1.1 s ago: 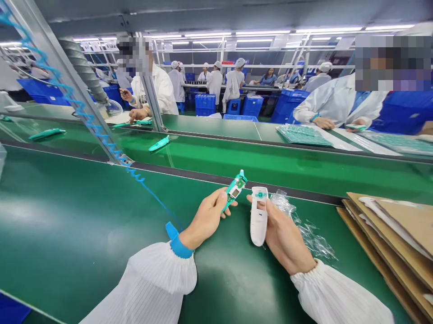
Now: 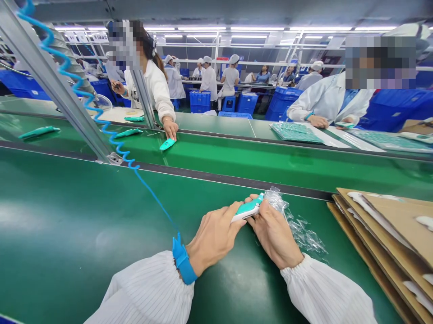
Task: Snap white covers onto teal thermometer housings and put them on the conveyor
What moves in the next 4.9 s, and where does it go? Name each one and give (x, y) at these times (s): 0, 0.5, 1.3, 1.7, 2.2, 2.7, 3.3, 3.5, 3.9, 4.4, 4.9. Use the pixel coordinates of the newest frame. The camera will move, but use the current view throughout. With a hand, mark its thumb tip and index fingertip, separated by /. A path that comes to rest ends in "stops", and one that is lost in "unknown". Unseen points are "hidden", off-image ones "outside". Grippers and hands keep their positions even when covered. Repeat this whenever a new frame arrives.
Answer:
teal thermometer housing: (248, 206) (244, 203) (268, 206) (340, 229) (266, 170) (275, 158) stops
white thermometer cover: (247, 213) (244, 211) (269, 206) (342, 231) (266, 170) (275, 157) stops
teal thermometer housing: (129, 133) (129, 133) (129, 133) (129, 133) (129, 133) (129, 133) (129, 133) (129, 133) (129, 133) (188, 137) (226, 145)
left hand: (244, 220)/(244, 205) (245, 217)/(241, 208) (232, 201)/(225, 191) (234, 203)/(227, 194) (223, 199)/(223, 191) (220, 200)/(222, 191) (208, 192)/(210, 186) (204, 192)/(206, 186) (195, 185)/(194, 181) (182, 144)/(177, 142) (210, 148)/(208, 150)
right hand: (261, 199)/(252, 195) (259, 198)/(248, 196) (287, 194)/(270, 193) (353, 245)/(337, 212) (259, 165)/(259, 166) (265, 185)/(265, 181) (248, 226)/(245, 216) (250, 200)/(248, 203) (252, 206)/(255, 194) (256, 202)/(256, 192) (256, 201)/(254, 197)

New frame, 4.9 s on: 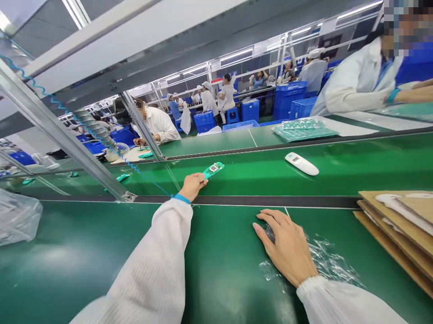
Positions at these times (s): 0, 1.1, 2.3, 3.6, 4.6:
teal thermometer housing: (212, 171) (205, 225) (191, 223) (226, 229) (223, 233)
white thermometer cover: hidden hidden outside (239, 232) (230, 238)
left hand: (206, 172)/(206, 173) (222, 222)/(225, 226) (224, 222)/(226, 222) (238, 236)/(240, 217) (243, 242)/(242, 236)
right hand: (258, 223)/(258, 218) (244, 235)/(248, 243) outside (243, 227)/(243, 213) (251, 221)/(241, 216)

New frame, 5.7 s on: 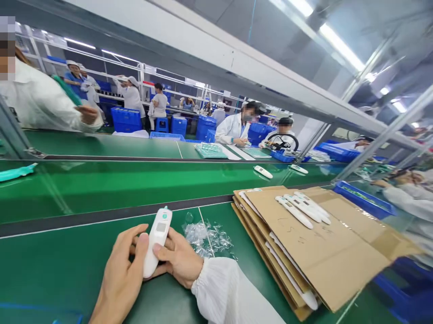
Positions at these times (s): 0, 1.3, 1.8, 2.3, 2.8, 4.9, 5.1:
teal thermometer housing: (158, 239) (235, 184) stops
white thermometer cover: (157, 241) (235, 184) stops
teal thermometer housing: (16, 173) (16, 173) (16, 173) (16, 173) (16, 173) (140, 181) (147, 211)
left hand: (146, 235)/(145, 228) (135, 237)/(136, 236) (137, 238)/(139, 236) (137, 239)/(139, 236) (137, 239)/(138, 236) (140, 181)/(138, 182) (149, 212)/(148, 217)
right hand: (153, 248)/(149, 235) (199, 230)/(200, 229) (188, 217)/(190, 221) (191, 217)/(193, 214) (198, 237)/(199, 239) (193, 224)/(189, 224) (194, 224)/(189, 221)

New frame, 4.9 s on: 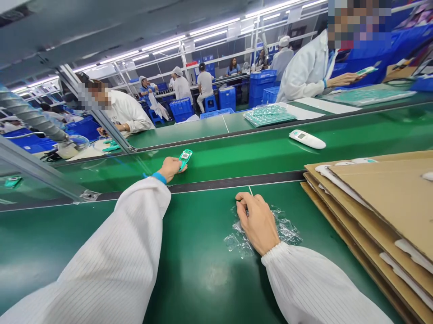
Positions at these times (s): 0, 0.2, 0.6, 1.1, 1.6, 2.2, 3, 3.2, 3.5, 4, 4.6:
teal thermometer housing: (184, 159) (161, 199) (98, 243) (106, 231) (115, 237) (132, 241) (129, 239) (129, 237) (127, 236) (126, 236) (123, 229)
left hand: (186, 159)/(186, 160) (192, 188)/(193, 192) (203, 212)/(205, 206) (202, 212)/(203, 206) (204, 217)/(208, 206) (210, 227)/(217, 211) (208, 227)/(216, 211) (207, 226)/(215, 210) (207, 218)/(210, 209) (206, 220)/(210, 207) (194, 212)/(197, 201)
right hand: (240, 202)/(236, 201) (241, 202)/(236, 198) (241, 204)/(242, 205) (229, 209)/(233, 207) (231, 207)/(227, 197) (220, 214)/(217, 214) (213, 219)/(221, 217) (217, 217)/(219, 218) (221, 213)/(222, 216) (214, 213)/(217, 220) (264, 217)/(276, 221)

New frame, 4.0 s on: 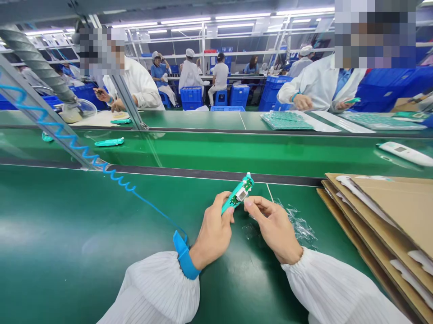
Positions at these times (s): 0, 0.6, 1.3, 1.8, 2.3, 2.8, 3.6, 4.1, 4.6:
teal thermometer housing: (239, 193) (221, 187) (215, 191) (221, 185) (234, 192) (239, 192) (239, 197) (240, 195) (242, 194)
white thermometer cover: hidden hidden outside (232, 202) (241, 197) (246, 197) (238, 204) stops
left hand: (232, 206)/(234, 195) (219, 197)/(219, 187) (232, 200)/(229, 195) (221, 190)/(229, 184) (234, 202)/(236, 188) (237, 202)/(234, 186) (242, 209)/(237, 198) (238, 209)/(243, 196) (238, 211)/(244, 193)
right hand: (245, 199)/(243, 207) (283, 213)/(294, 219) outside (243, 189)/(247, 179) (241, 196)/(234, 186) (238, 198)/(234, 192) (253, 186)/(242, 189) (257, 186)/(246, 185) (260, 185)/(247, 186)

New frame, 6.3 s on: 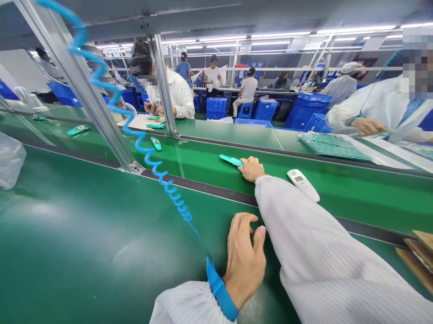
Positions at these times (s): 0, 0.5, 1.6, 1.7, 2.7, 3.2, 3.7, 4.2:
teal thermometer housing: (232, 160) (310, 284) (331, 296) (334, 300) hidden hidden hidden (380, 309)
left hand: (259, 228)/(260, 222) (262, 228)/(253, 204) (273, 233)/(271, 231) (271, 229)/(268, 228) (281, 232)/(271, 224) (286, 236)/(279, 238) (279, 228)/(275, 228) (284, 239)/(282, 221)
right hand: (239, 167)/(239, 162) (291, 226)/(292, 229) (302, 253)/(302, 264) (324, 260)/(322, 267) (357, 289)/(376, 301) unknown

